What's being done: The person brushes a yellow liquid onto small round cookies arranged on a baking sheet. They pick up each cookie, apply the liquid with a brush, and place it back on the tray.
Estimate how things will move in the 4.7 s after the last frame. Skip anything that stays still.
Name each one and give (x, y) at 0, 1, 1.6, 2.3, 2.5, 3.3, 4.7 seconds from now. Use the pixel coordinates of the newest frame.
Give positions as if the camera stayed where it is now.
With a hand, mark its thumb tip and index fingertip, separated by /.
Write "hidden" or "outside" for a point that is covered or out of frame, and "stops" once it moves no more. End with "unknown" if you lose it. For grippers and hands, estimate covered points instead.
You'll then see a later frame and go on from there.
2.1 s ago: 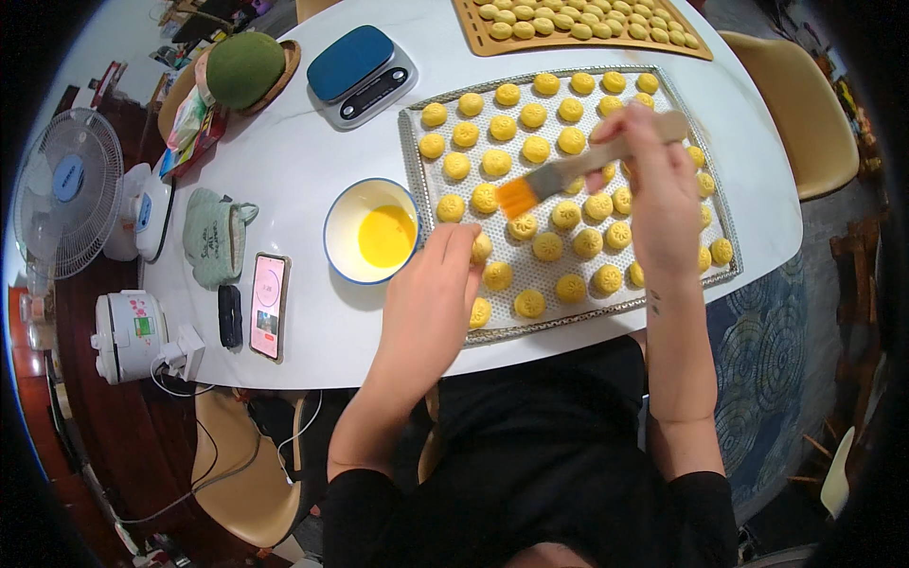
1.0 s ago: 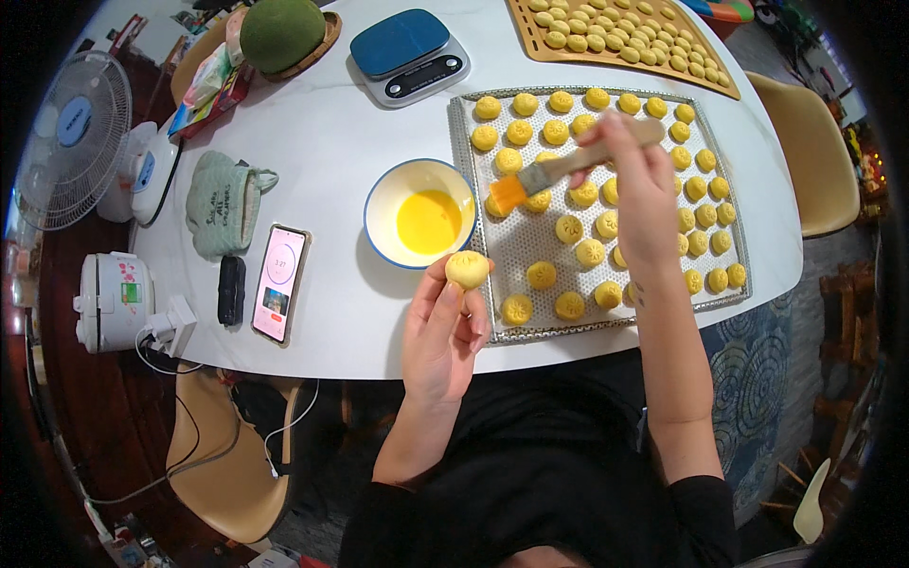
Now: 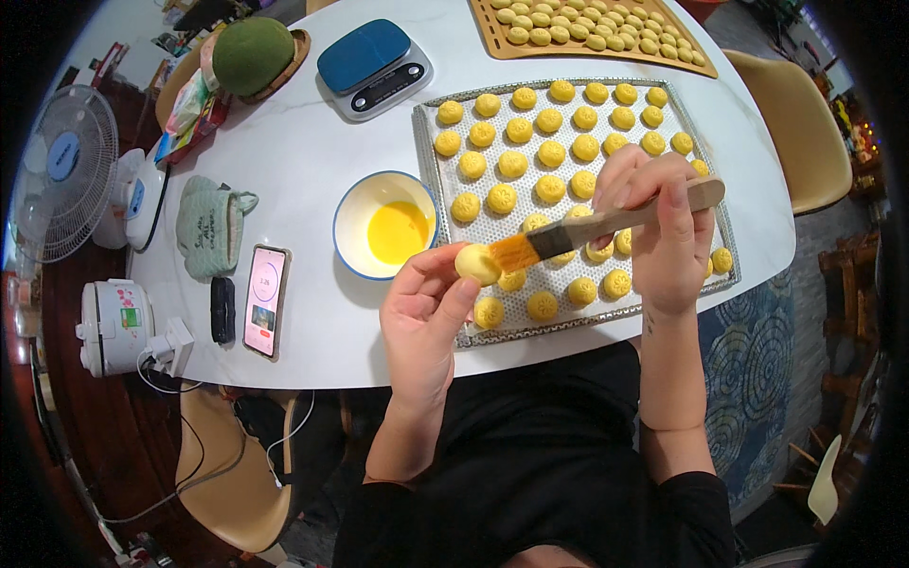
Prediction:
pastry brush with wooden handle: (599, 224) (553, 185) (581, 199) (589, 218) (578, 212) (693, 229) (423, 200)
round yellow stamped cookie: (477, 264) (495, 303) (478, 251) (490, 271) (484, 270) (496, 241) hidden
round yellow stamped cookie: (537, 227) (537, 227) (537, 227) (537, 227) (537, 227) (537, 227) (485, 320)
left hand: (467, 279)/(458, 246) (479, 322)/(453, 244) (442, 265)/(483, 240) (454, 275)/(502, 296) (450, 274)/(501, 272) (489, 241)/(474, 233) (484, 340)/(475, 291)
right hand: (664, 185)/(619, 204) (573, 109)/(551, 161) (647, 153)/(600, 177) (655, 152)/(609, 181) (639, 153)/(596, 182) (748, 199)/(715, 212) (421, 187)/(425, 186)

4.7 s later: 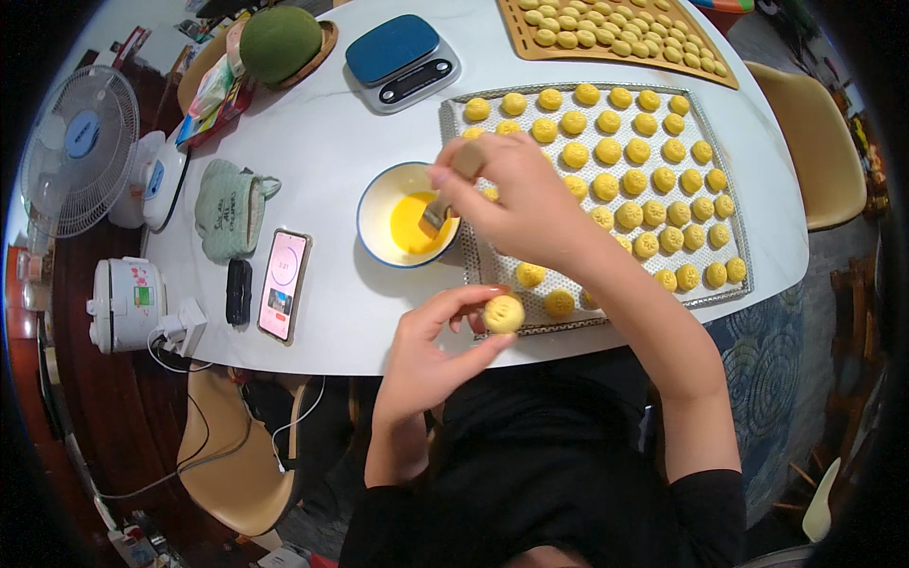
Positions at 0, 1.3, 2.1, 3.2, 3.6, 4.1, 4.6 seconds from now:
pastry brush with wooden handle: (449, 192) (580, 226) (625, 177) (626, 215) (646, 205) (667, 192) (731, 227)
round yellow stamped cookie: (503, 314) (477, 239) (528, 268) (519, 243) (530, 245) (532, 238) (569, 226)
left hand: (500, 333)/(494, 285) (454, 253)/(470, 234) (519, 292)/(506, 236) (484, 264)/(524, 231) (489, 256)/(534, 245) (502, 244)/(532, 229) (562, 225)/(549, 215)
right hand: (448, 179)/(451, 179) (641, 195)/(604, 206) (667, 125)/(634, 159) (694, 173)/(654, 186) (707, 177)/(664, 188) (725, 167)/(693, 175) (778, 214)/(756, 218)

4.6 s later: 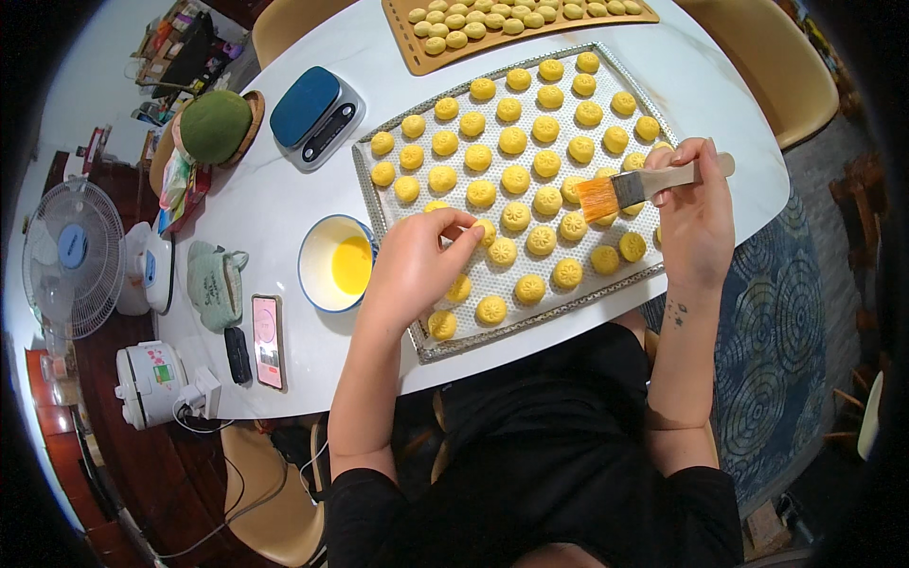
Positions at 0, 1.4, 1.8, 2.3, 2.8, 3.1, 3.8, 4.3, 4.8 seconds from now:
pastry brush with wooden handle: (653, 182) (333, 254) (400, 181) (431, 249) (501, 220) (499, 221) (501, 205) (499, 186) (513, 216)
round yellow stamped cookie: (501, 251) (401, 353) (359, 327) (373, 285) (410, 273) (420, 267) (449, 283) (431, 296) (424, 272)
left hand: (475, 234)/(466, 227) (404, 372)/(391, 328) (342, 344)/(356, 297) (364, 305)/(373, 278) (401, 298)/(405, 265) (417, 295)/(413, 261) (445, 307)/(437, 259) (416, 312)/(415, 236) (400, 293)/(442, 253)
right hand: (711, 148)/(682, 162) (327, 252)/(340, 241) (390, 151)/(400, 171) (469, 192)/(451, 210) (555, 183)/(522, 202) (547, 176)/(515, 200) (523, 121)/(507, 157) (522, 112)/(502, 142) (577, 149)/(541, 173)

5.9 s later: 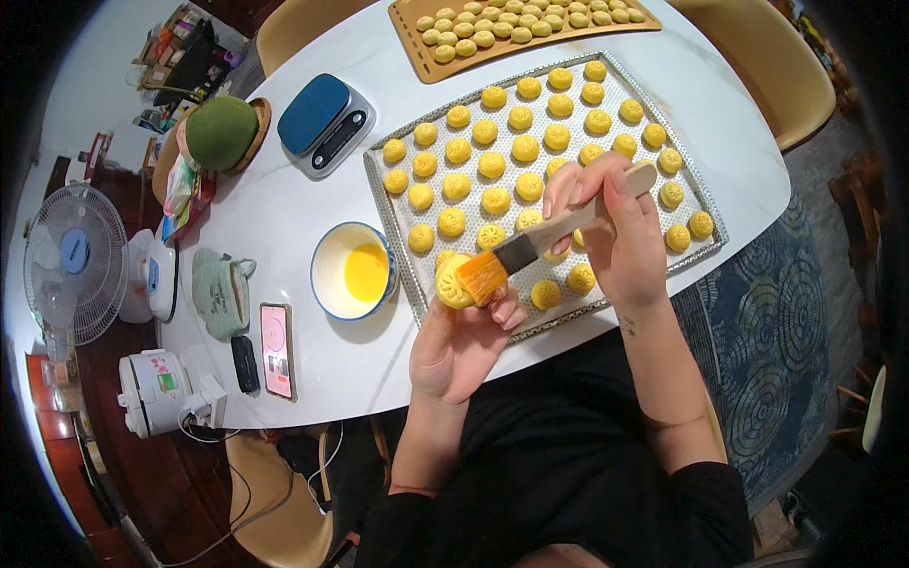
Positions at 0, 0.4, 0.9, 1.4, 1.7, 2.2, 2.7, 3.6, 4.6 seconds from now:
pastry brush with wooden handle: (557, 227) (586, 206) (638, 186) (676, 201) (672, 202) (667, 197) (671, 198) (353, 250) (466, 264)
round yellow stamped cookie: (457, 280) (473, 282) (499, 272) (521, 271) stops
round yellow stamped cookie: (530, 222) (530, 222) (530, 222) (530, 222) (530, 222) (530, 222) (530, 222) (463, 339) (412, 293)
left hand: (426, 300)/(473, 264) (435, 298)/(481, 257) (480, 276)/(493, 261) (513, 264)/(501, 259) (504, 258)/(492, 251) (488, 253)/(488, 242) (509, 259)/(508, 241) (462, 361)/(444, 316) (386, 308)/(407, 293)
right hand: (623, 172)/(581, 195) (647, 144)/(609, 175) (684, 141)/(652, 160) (725, 165)/(699, 180) (720, 167)/(694, 183) (717, 162)/(689, 178) (716, 164)/(689, 179) (344, 253)/(357, 245) (500, 205)/(480, 225)

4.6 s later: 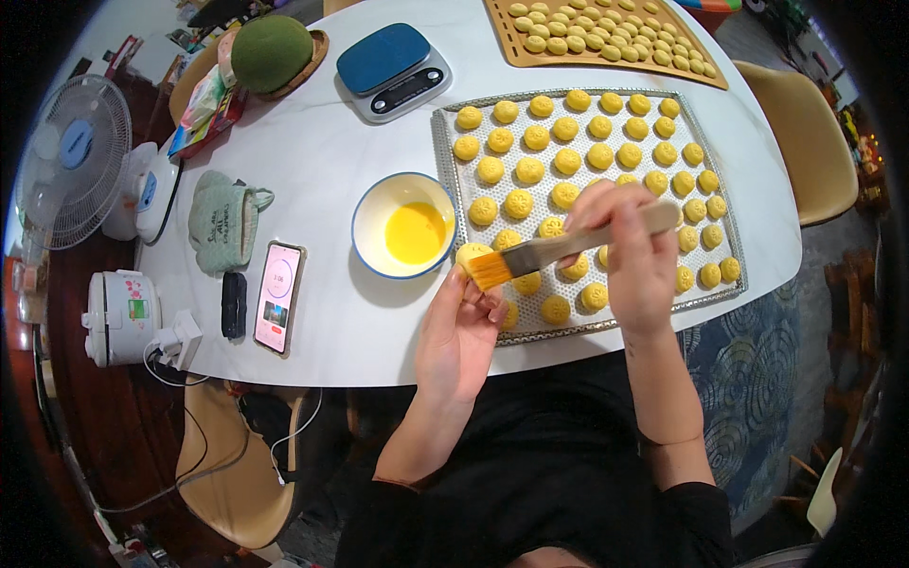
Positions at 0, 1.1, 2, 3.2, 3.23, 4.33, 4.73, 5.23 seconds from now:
pastry brush with wooden handle: (571, 244) (647, 202) (644, 208) (692, 208) (703, 210) (742, 235) (665, 177) (426, 199)
round yellow stamped cookie: (474, 263) (543, 280) (536, 261) (570, 239) (576, 234) (589, 222) stops
round yellow stamped cookie: (612, 254) (612, 254) (612, 254) (612, 254) (612, 254) (612, 254) (609, 268) (439, 326)
left hand: (444, 273)/(469, 262) (538, 301)/(525, 245) (513, 273)/(524, 229) (552, 236)/(570, 224) (554, 229)/(564, 215) (612, 249)/(611, 227) (605, 286)/(604, 249) (440, 344)/(428, 298)
right hand: (623, 198)/(593, 211) (683, 159)/(652, 179) (694, 169)/(658, 184) (742, 189)/(711, 197) (754, 194)/(723, 199) (786, 228)/(763, 229) (709, 153)/(676, 157) (417, 186)/(425, 187)

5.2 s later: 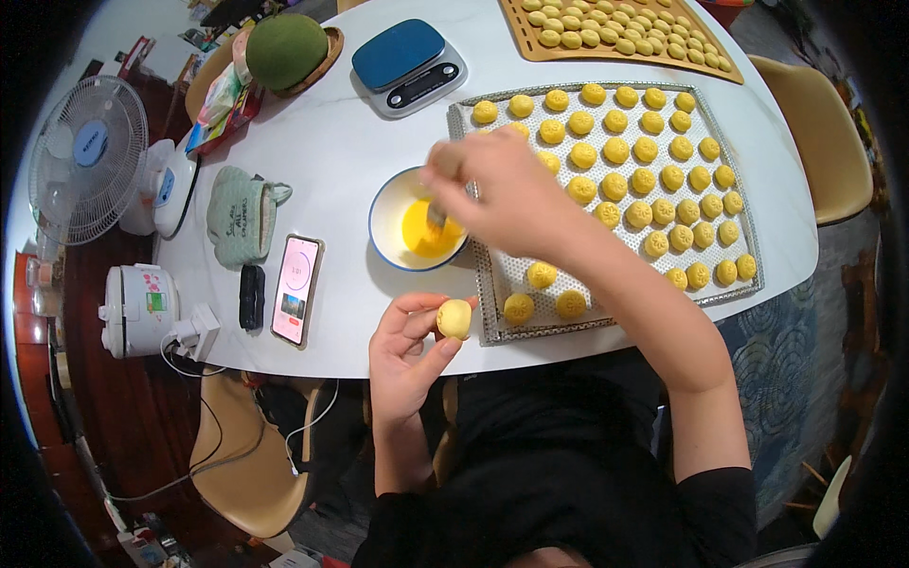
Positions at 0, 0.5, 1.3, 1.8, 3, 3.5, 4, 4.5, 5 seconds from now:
pastry brush with wooden handle: (442, 192) (518, 168) (626, 219) (662, 218) (656, 219) (688, 209) (703, 211) (769, 242) (768, 242)
round yellow stamped cookie: (454, 318) (440, 281) (518, 246) (559, 253) (553, 244) (585, 245) (603, 255) (628, 259) (628, 252)
left hand: (455, 336)/(444, 289) (417, 295)/(433, 250) (498, 260)/(511, 237) (552, 276)/(542, 231) (524, 254)/(555, 234) (542, 247)/(593, 243) (571, 256)/(606, 249) (628, 253)/(607, 251) (631, 234)/(617, 218)
right hand: (433, 179)/(440, 180) (526, 140)/(521, 155) (687, 195)/(649, 202) (710, 186)/(674, 199) (719, 185)/(680, 194) (742, 182)/(709, 191) (748, 188)/(717, 192) (809, 239)/(792, 238) (807, 241)/(790, 238)

